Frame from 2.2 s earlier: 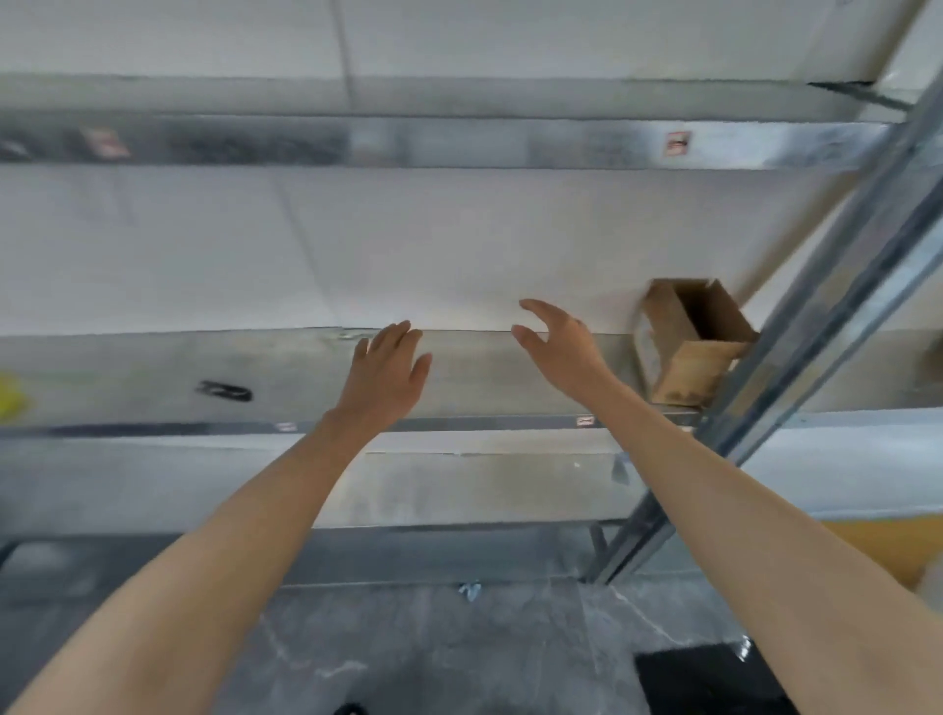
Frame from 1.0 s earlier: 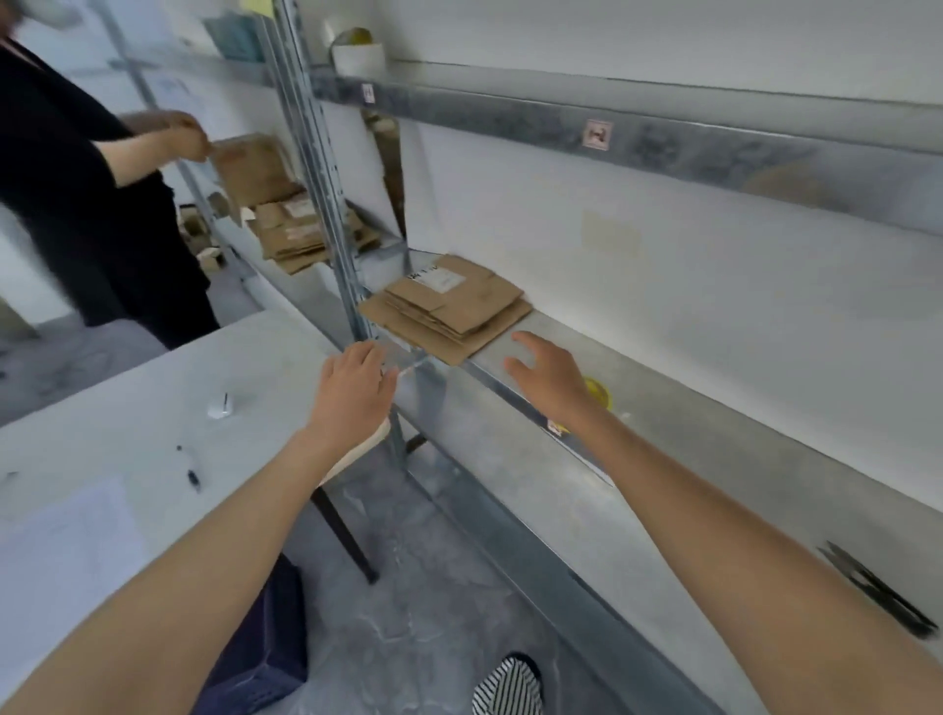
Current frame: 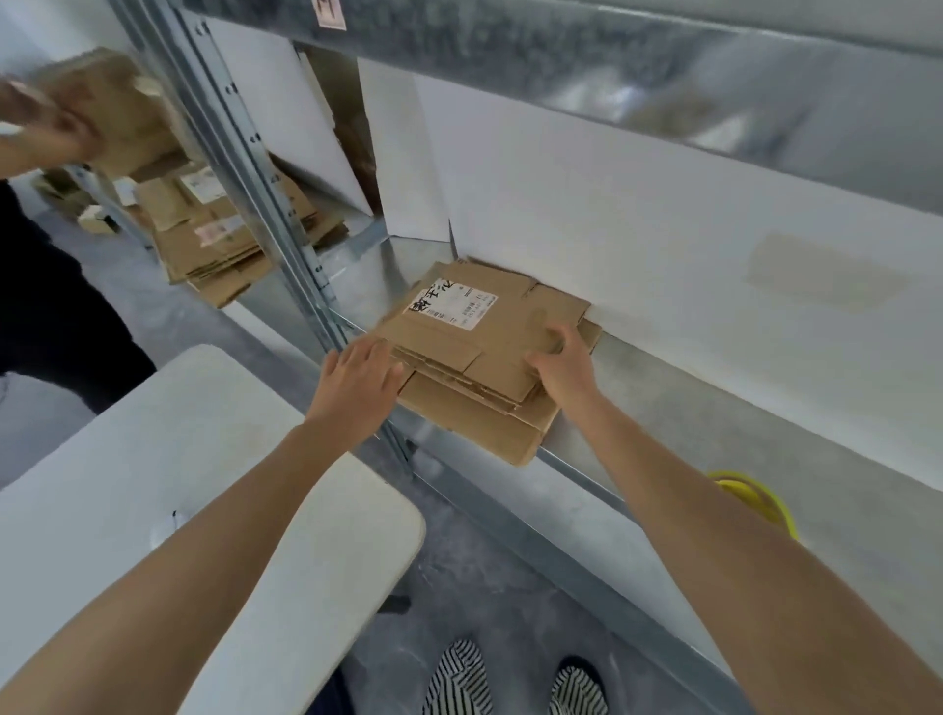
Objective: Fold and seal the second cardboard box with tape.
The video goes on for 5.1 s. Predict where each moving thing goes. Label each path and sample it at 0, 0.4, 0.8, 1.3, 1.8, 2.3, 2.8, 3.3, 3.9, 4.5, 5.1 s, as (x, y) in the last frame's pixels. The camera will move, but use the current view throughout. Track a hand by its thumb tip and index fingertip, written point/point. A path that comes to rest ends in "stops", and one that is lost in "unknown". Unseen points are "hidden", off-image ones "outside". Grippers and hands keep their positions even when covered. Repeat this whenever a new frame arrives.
small cardboard box with white label: (479, 324) (491, 324) (656, 367) outside outside outside outside outside outside outside outside
left hand: (393, 363)/(388, 367) (385, 341)/(389, 337) (510, 361)/(506, 333) (874, 530)/(839, 475) outside outside outside outside outside outside (875, 547)/(857, 520)
right hand: (528, 355)/(544, 324) (545, 356)/(556, 309) (739, 423)/(752, 357) outside outside outside outside outside outside outside outside

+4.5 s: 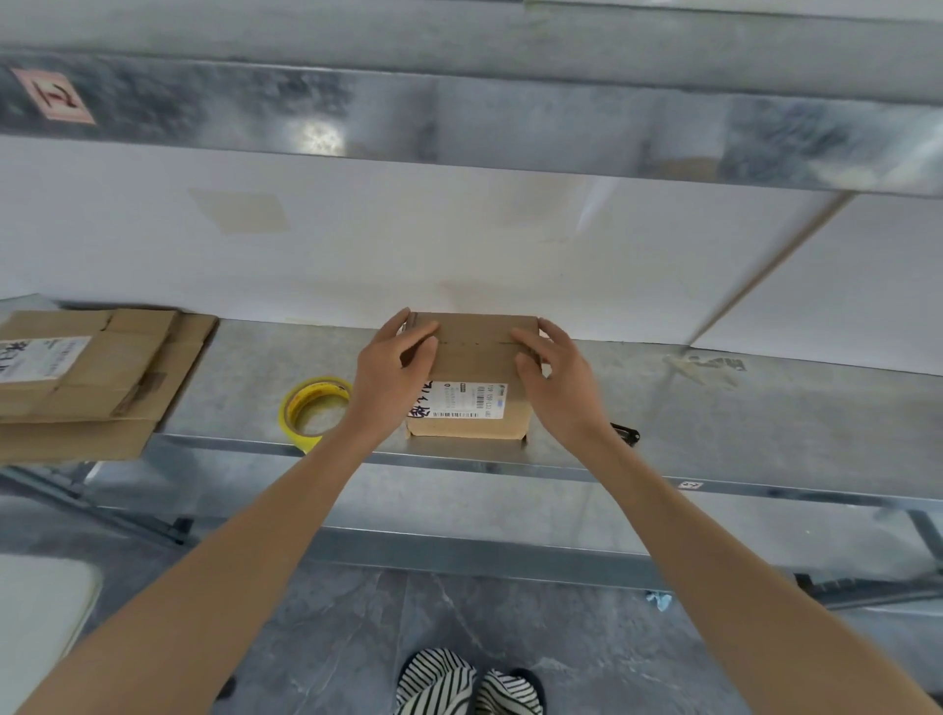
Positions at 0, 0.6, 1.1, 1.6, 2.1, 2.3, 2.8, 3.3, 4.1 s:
yellow tape roll: (315, 413) (315, 413) (329, 365) (410, 322) (415, 307) (432, 313) (442, 314) (471, 312) (477, 308)
left hand: (429, 337)/(434, 318) (360, 375)/(367, 366) (338, 388)/(332, 397) (424, 340)/(430, 310) (446, 314)/(388, 322) (442, 286)/(393, 309) (481, 291)/(433, 296) (480, 270)/(443, 313) (489, 262)/(460, 300)
right hand: (523, 350)/(512, 326) (441, 351)/(440, 317) (445, 350)/(441, 314) (452, 321)/(454, 310) (481, 314)/(484, 322) (505, 311)/(511, 317) (517, 327)/(529, 344) (548, 342)/(556, 345) (542, 341)/(545, 313)

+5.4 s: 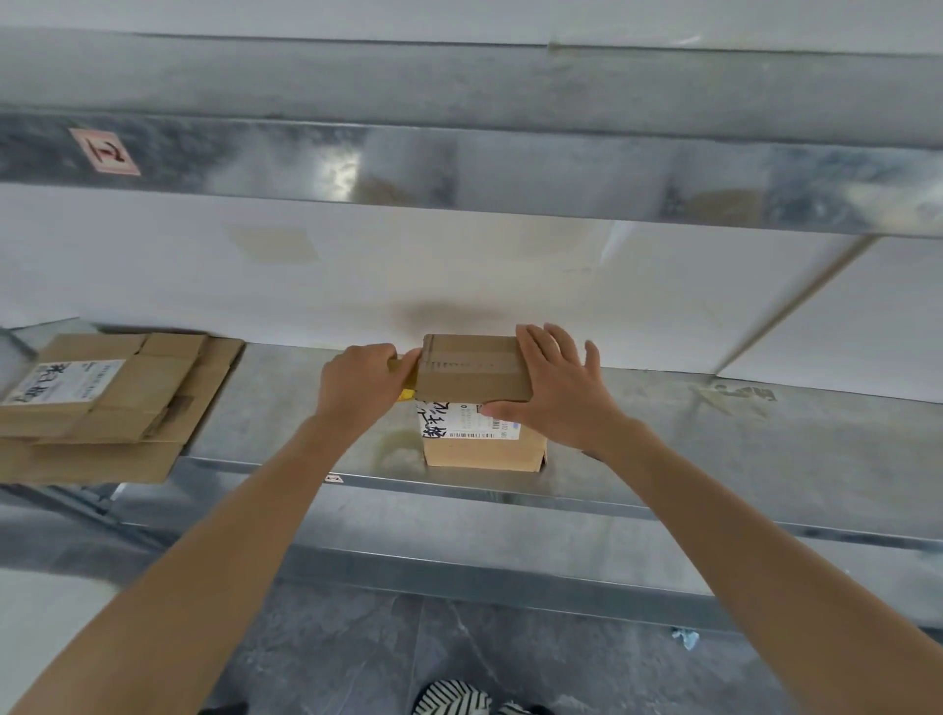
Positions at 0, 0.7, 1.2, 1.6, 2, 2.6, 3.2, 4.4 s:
yellow tape roll: (401, 383) (391, 430) (444, 512) (460, 512) (475, 516) (481, 539) stops
black thread snips: (634, 487) (634, 487) (634, 487) (634, 487) (634, 487) (634, 487) (622, 477) (518, 491)
left hand: (415, 343)/(385, 376) (400, 403)/(381, 429) (458, 455)/(454, 478) (470, 480)/(478, 477) (487, 486)/(470, 463) (490, 486)/(500, 481) stops
right hand: (481, 398)/(517, 321) (421, 442)/(444, 382) (484, 447)/(469, 396) (494, 452)/(471, 396) (499, 453)/(477, 398) (516, 464)/(517, 389) (615, 463)/(626, 468) (522, 485)/(525, 482)

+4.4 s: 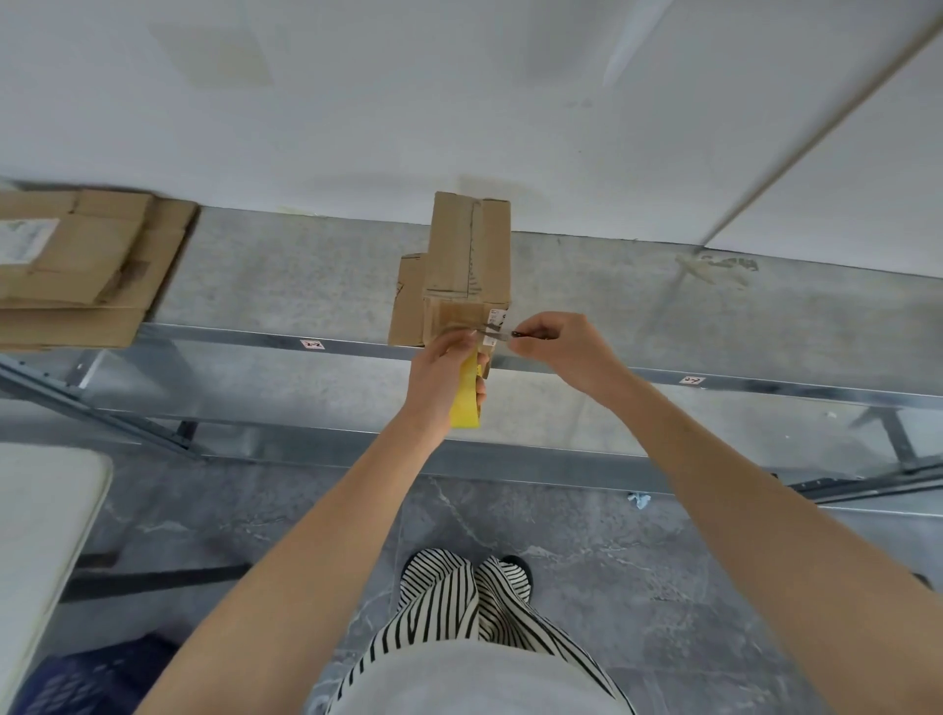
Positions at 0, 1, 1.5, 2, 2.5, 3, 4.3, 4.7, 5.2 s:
yellow tape roll: (466, 392) (451, 406) (422, 393) (415, 366) (409, 299) (415, 268) (396, 297) (398, 309) (407, 318)
black thread snips: (508, 333) (579, 321) stops
left hand: (476, 343)/(484, 341) (467, 356)/(471, 365) (440, 345)/(454, 348) (440, 334)/(460, 322) (442, 277)/(461, 259) (435, 262)/(389, 293) (413, 276)/(372, 297) (414, 284)/(375, 313) (421, 285)/(385, 318)
right hand: (509, 341)/(512, 340) (459, 304)/(460, 277) (473, 310)/(454, 277) (440, 303)/(443, 308) (462, 247)/(469, 254) (524, 237)/(532, 236) (517, 303)/(521, 306) (516, 301)/(524, 285) (428, 324)/(446, 289)

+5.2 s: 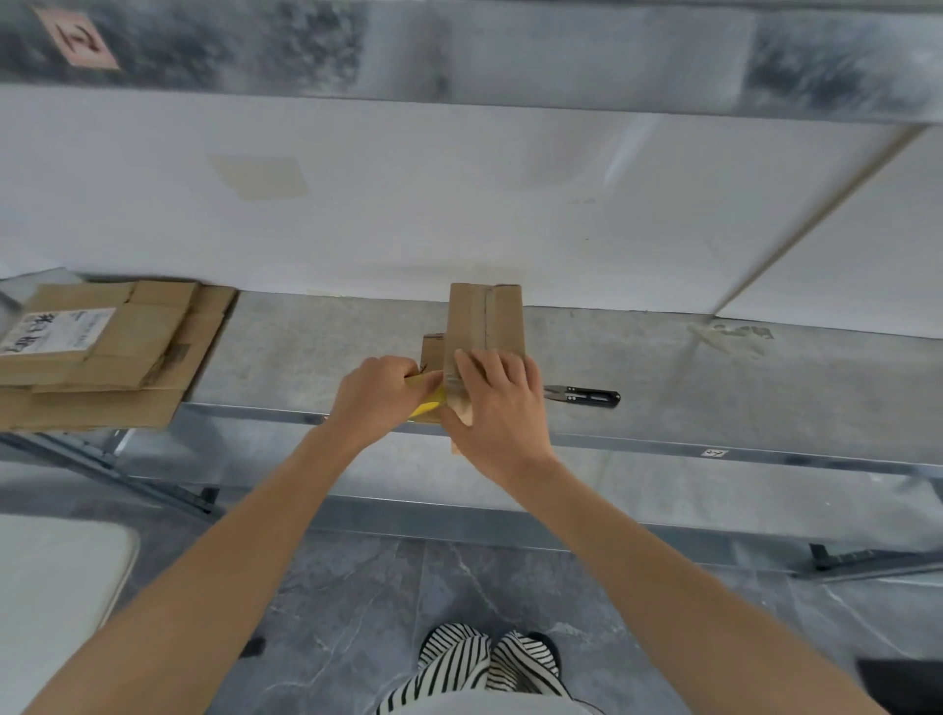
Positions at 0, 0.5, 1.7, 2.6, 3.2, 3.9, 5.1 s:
small cardboard box with white label: (482, 351) (472, 368) (462, 355) (463, 347) (468, 335) stops
yellow tape roll: (426, 398) (423, 407) (502, 417) (481, 449) (493, 435) stops
black thread snips: (582, 397) (582, 397) (582, 397) (588, 391) (591, 388) (594, 381) (607, 387)
left hand: (439, 367)/(405, 397) (437, 378)/(408, 408) (494, 383)/(506, 410) (494, 391)/(503, 378) (499, 380)/(514, 372) (502, 376)/(513, 374) (522, 383)/(520, 388)
right hand: (445, 406)/(463, 370) (454, 365)/(465, 325) (500, 343)/(468, 325) (508, 333)/(499, 308) (603, 396)/(609, 390) (578, 370)/(571, 379) (606, 391)/(613, 382)

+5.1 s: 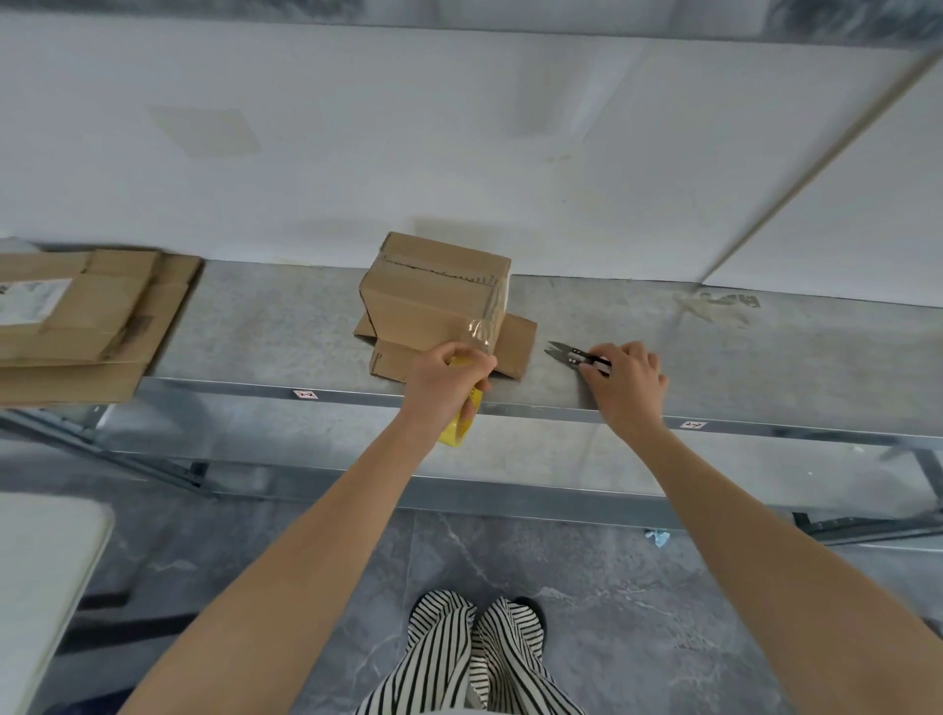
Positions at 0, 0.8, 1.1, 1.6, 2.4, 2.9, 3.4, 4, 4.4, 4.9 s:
small cardboard box with white label: (438, 302) (451, 315) (448, 328) (441, 332) (439, 331) (441, 332) (441, 331) (441, 325) (447, 291) (454, 298)
yellow tape roll: (461, 405) (379, 384) (289, 356) (311, 344) stops
left hand: (492, 354)/(490, 360) (394, 370)/(410, 382) (340, 335)/(337, 314) (342, 372)/(353, 327) (387, 336)/(396, 311) (430, 332)/(418, 286) (430, 356)/(415, 288) (417, 285)/(419, 263) (423, 279)/(382, 192) (424, 344)/(426, 294)
right hand: (584, 363)/(592, 353) (464, 288)/(470, 254) (451, 301)/(482, 269) (453, 310)/(479, 277) (470, 305)/(471, 278) (463, 322)/(454, 292) (452, 362)/(456, 291) (455, 286)/(458, 261) (457, 278)/(491, 190) (471, 347)/(472, 288)

